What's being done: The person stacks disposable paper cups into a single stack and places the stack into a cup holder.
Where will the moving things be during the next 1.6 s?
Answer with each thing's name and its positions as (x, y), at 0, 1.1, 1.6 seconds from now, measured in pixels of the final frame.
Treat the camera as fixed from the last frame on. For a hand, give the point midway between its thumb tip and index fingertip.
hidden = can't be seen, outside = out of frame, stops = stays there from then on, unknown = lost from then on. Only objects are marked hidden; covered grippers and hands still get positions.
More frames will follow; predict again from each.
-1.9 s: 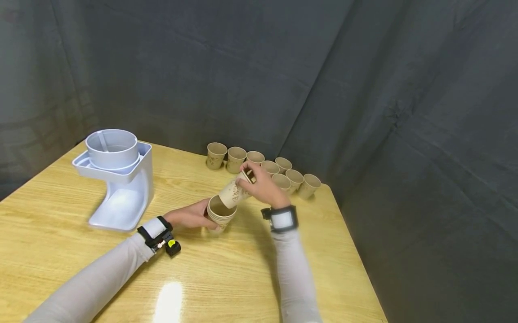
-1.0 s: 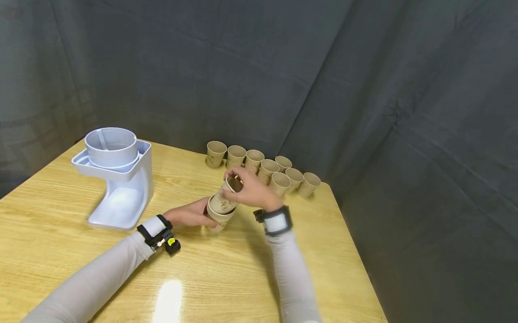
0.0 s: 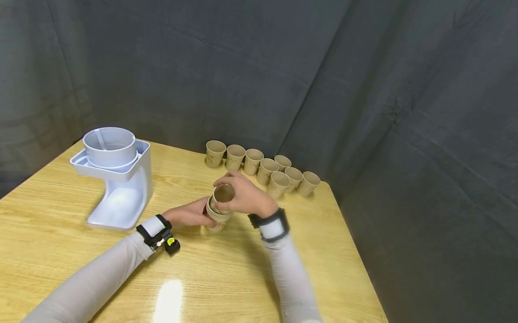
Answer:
right hand: (215, 197) (209, 205) (208, 176)

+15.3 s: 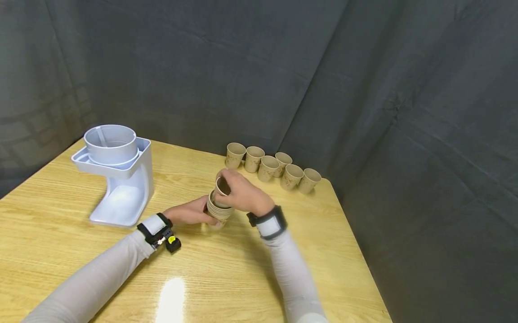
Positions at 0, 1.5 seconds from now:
right hand: (217, 190) (218, 175)

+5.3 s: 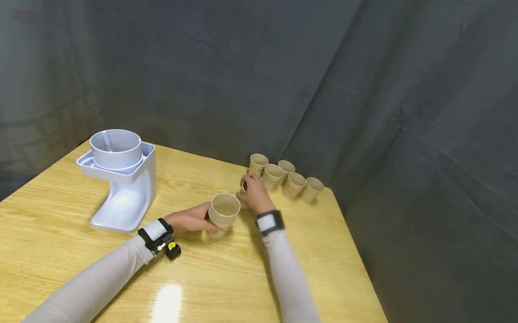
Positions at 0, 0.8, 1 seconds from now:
brown paper cup: (244, 193) (253, 194) (254, 190)
right hand: (242, 191) (252, 185) (256, 179)

